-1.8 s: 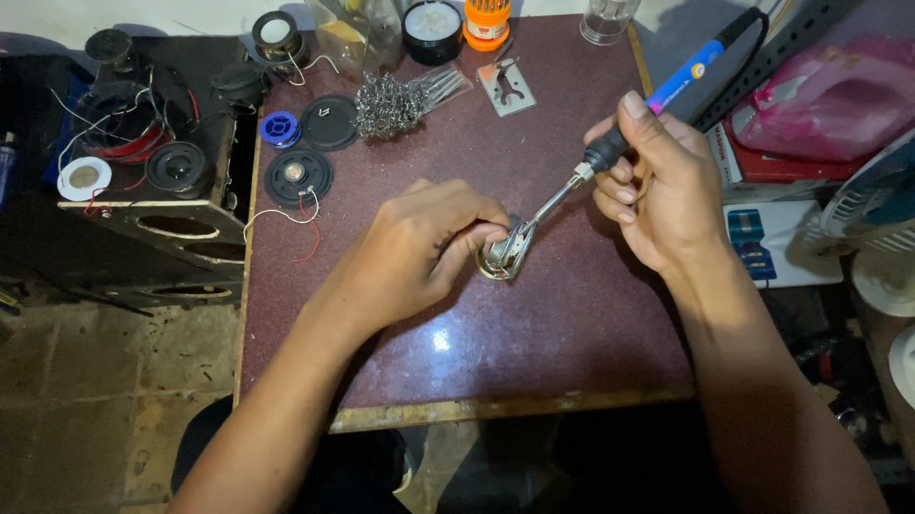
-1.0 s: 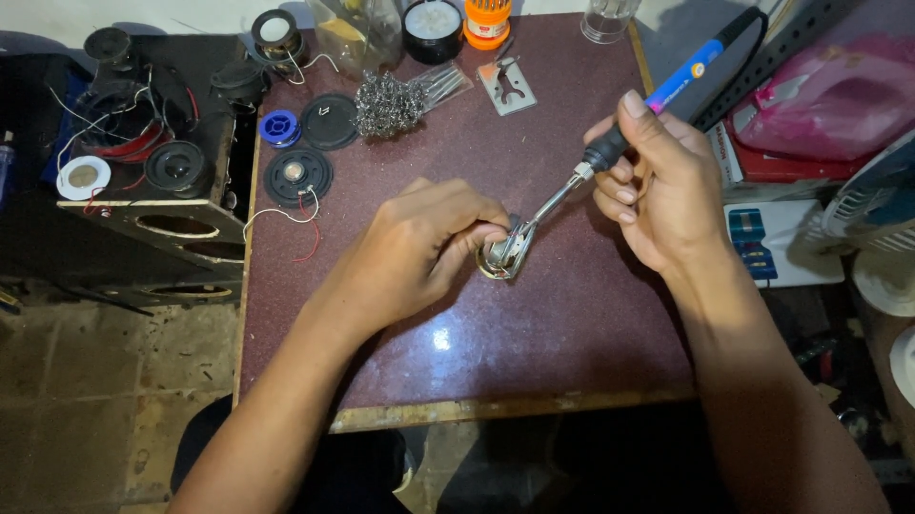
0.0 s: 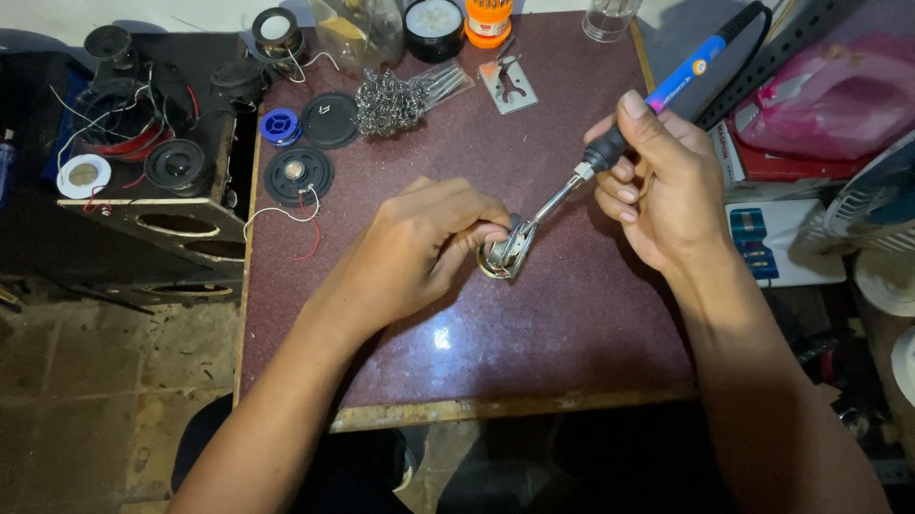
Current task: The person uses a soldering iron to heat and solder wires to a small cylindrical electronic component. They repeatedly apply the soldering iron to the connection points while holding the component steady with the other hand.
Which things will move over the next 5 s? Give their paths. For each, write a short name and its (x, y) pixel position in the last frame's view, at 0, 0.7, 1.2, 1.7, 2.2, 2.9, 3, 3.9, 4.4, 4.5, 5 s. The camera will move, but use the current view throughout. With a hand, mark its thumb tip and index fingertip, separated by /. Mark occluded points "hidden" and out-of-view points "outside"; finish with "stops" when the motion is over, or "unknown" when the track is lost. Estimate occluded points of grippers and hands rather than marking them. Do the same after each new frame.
left hand: (490, 228)/(505, 229) (493, 229)/(505, 231) (493, 229)/(502, 234) (497, 229)/(502, 233) (493, 227)/(505, 230) (496, 228)/(504, 231) (499, 230)/(504, 231) (503, 240)/(507, 234) (499, 260)/(502, 249) (500, 259)/(505, 254) (493, 255)/(502, 248)
right hand: (626, 101)/(593, 139) (638, 98)/(599, 136) (632, 98)/(596, 137) (622, 102)/(591, 139) (619, 103)/(587, 142) (630, 96)/(596, 136) (631, 96)/(594, 136) (637, 95)/(599, 133) (639, 97)/(603, 135) (640, 96)/(604, 136) (648, 97)/(608, 135)

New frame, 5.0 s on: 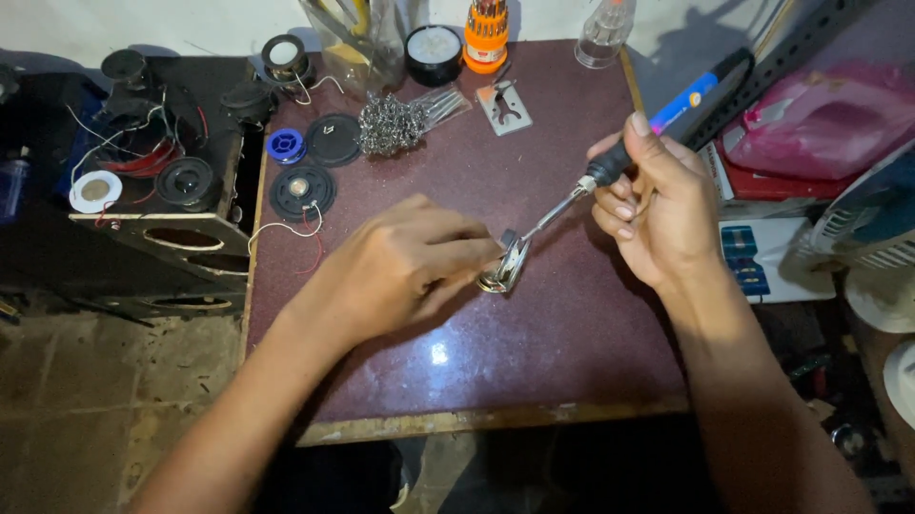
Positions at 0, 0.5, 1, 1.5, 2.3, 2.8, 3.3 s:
blue soldering iron: (636, 141) (658, 152) (583, 245) (563, 255) stops
left hand: (489, 269)/(498, 263) (489, 264)/(499, 252) (490, 261)/(500, 253) (471, 251)/(480, 248) (460, 276)/(505, 261) (476, 281)/(510, 266) (472, 278)/(509, 258)
right hand: (634, 122)/(598, 158) (627, 141)/(607, 133) (554, 247)/(563, 197) (496, 281)/(533, 211) (498, 290)/(526, 217) stops

